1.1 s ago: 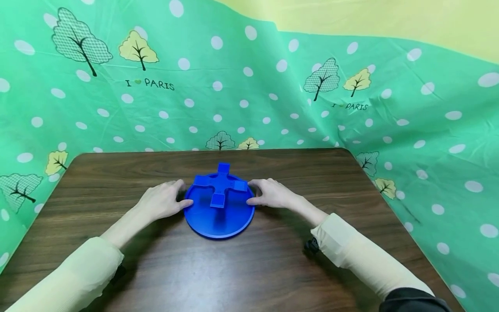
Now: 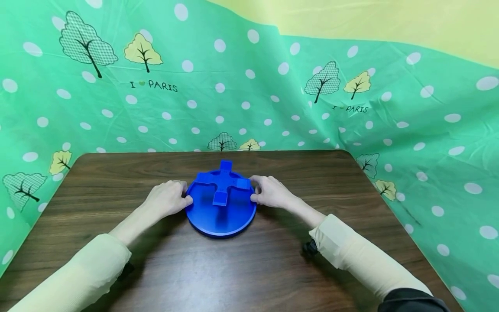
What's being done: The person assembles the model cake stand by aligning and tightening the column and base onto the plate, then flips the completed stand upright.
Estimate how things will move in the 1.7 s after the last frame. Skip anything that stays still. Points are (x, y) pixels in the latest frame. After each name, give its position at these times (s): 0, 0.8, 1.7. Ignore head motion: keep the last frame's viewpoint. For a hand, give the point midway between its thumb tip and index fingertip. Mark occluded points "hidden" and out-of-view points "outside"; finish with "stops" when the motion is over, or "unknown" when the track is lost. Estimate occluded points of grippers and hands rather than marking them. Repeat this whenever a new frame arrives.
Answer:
blue plastic model cake stand: (221, 200) (227, 190) hidden
left hand: (191, 199) (195, 185) unknown
right hand: (257, 190) (260, 176) unknown

